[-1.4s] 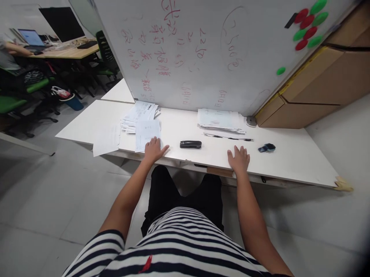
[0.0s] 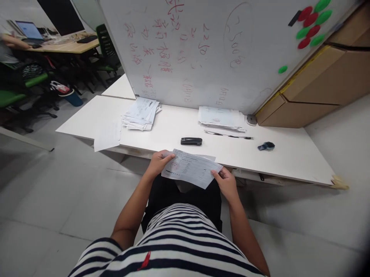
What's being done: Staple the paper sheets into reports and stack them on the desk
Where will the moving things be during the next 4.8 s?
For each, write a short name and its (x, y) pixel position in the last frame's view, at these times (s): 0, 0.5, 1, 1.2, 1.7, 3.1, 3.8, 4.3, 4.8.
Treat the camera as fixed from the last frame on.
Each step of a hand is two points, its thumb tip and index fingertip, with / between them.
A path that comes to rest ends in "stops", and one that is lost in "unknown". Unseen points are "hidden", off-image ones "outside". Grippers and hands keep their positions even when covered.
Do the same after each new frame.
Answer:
white printed sheets with logo: (191, 169) (190, 172) (189, 171) (184, 176) (155, 187) (185, 164) (206, 141) (198, 143) (205, 151)
pale blue stamped form: (192, 169) (191, 173) (189, 171) (184, 174) (163, 160) (141, 110) stops
left hand: (174, 155)/(172, 158) (171, 154)/(172, 158) (168, 158)/(172, 160) (159, 161)/(168, 160) (139, 178)/(142, 180) (174, 173)/(175, 170) (189, 140)/(189, 139) (185, 144)/(185, 142) (190, 148)/(190, 147)
right hand: (212, 171)/(211, 168) (218, 169)/(215, 172) (215, 166)/(213, 164) (207, 162)/(209, 160) (164, 141)/(168, 142) (202, 173)/(214, 159) (218, 148)/(219, 144) (208, 148)/(209, 145) (216, 160)/(216, 157)

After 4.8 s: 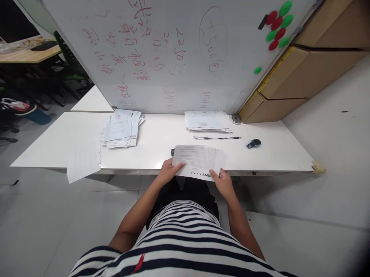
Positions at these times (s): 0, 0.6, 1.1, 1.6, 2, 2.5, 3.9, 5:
black stapler: (173, 152) (185, 152) (185, 152) (187, 152) (185, 152) (188, 152) (184, 151) (186, 151)
white printed sheets with logo: (198, 162) (215, 168) (206, 169) (204, 168) (205, 170) (204, 169) (213, 153) (209, 121)
left hand: (183, 162)/(182, 160) (187, 155)/(182, 151) (187, 156)/(183, 151) (196, 140)/(193, 140) (198, 144)/(192, 140) (190, 137)/(191, 138) (186, 155)/(183, 151) (187, 154)/(183, 149)
right hand: (211, 170)/(210, 166) (228, 175)/(227, 173) (220, 175)/(218, 172) (218, 175)/(216, 174) (218, 175)/(217, 173) (218, 174)/(216, 172) (230, 159)/(228, 155) (212, 143)/(220, 136)

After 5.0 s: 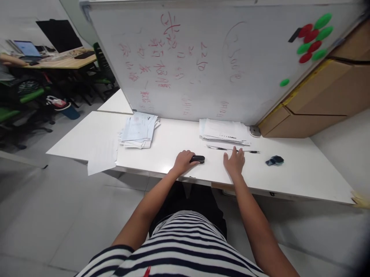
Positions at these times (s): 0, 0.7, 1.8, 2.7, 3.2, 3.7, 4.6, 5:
plain-backed white paper sheets: (103, 156) (100, 159) (114, 163) (139, 131) (138, 128) stops
left hand: (198, 162)/(194, 157) (124, 165)/(109, 157) (115, 169)/(116, 163) (137, 128)/(135, 120) (146, 144)/(144, 136) (142, 139)/(141, 136) (142, 138)/(139, 140) (135, 132)/(135, 132)

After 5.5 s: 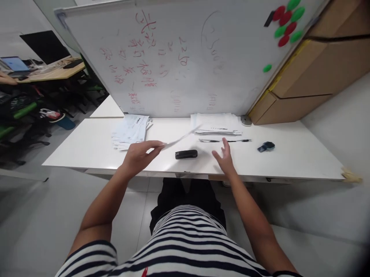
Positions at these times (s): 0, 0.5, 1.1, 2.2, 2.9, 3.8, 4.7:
plain-backed white paper sheets: (180, 138) (195, 159) (194, 161) (212, 174) (216, 174) (211, 176) (216, 178)
left hand: (161, 147)/(162, 145) (170, 151)/(170, 150) (177, 162)/(178, 159) (187, 163)/(186, 158) (192, 159)/(190, 154) (206, 148)/(202, 144) (187, 153)/(185, 154)
right hand: (215, 150)/(225, 137) (216, 156)/(215, 154) (206, 161)/(206, 158) (224, 183)/(225, 180) (229, 182)/(228, 178) (224, 182)/(223, 179) (231, 185)/(231, 181)

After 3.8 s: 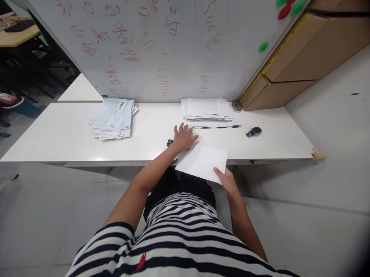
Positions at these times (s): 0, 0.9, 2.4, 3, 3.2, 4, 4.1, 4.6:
black stapler: (175, 144) (180, 148) (160, 122) (158, 124) (160, 127) (166, 136) stops
plain-backed white paper sheets: (202, 162) (206, 164) (205, 107) stops
left hand: (198, 135)/(192, 131) (178, 141)/(176, 143) (169, 129)/(163, 128) (168, 130)/(162, 129) (170, 132)/(164, 128) (122, 127)/(108, 120) (120, 126)/(106, 120) (110, 122)/(109, 125)
right hand: (215, 168)/(213, 164) (222, 170)/(221, 166) (217, 108)/(221, 109) (212, 116)/(220, 107) (204, 133)/(211, 124) (203, 135)/(213, 127) (203, 135)/(213, 127) unknown

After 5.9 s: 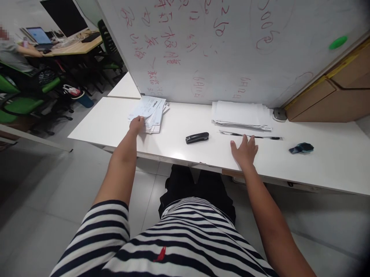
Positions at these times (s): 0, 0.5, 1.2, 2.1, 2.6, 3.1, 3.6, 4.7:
black stapler: (197, 138) (197, 138) (197, 138) (197, 138) (197, 138) (197, 138) (197, 138) (205, 141)
pale blue sheets with red seal: (147, 111) (147, 110) (149, 110) (199, 146) (202, 147) (205, 145) (210, 142) (231, 170)
left hand: (144, 118)/(144, 119) (146, 122)/(143, 119) (142, 121)/(141, 113) (178, 148)/(169, 148) (181, 143)/(182, 142) (193, 150)/(192, 144) (198, 150)/(197, 144) (204, 143)/(201, 136)
right hand: (233, 142)/(245, 135) (232, 142)/(245, 135) (233, 141)/(244, 135) (218, 150)/(229, 132) (225, 150)/(223, 146) (219, 151)/(219, 144) (218, 152)/(218, 149) (240, 181)/(239, 180)

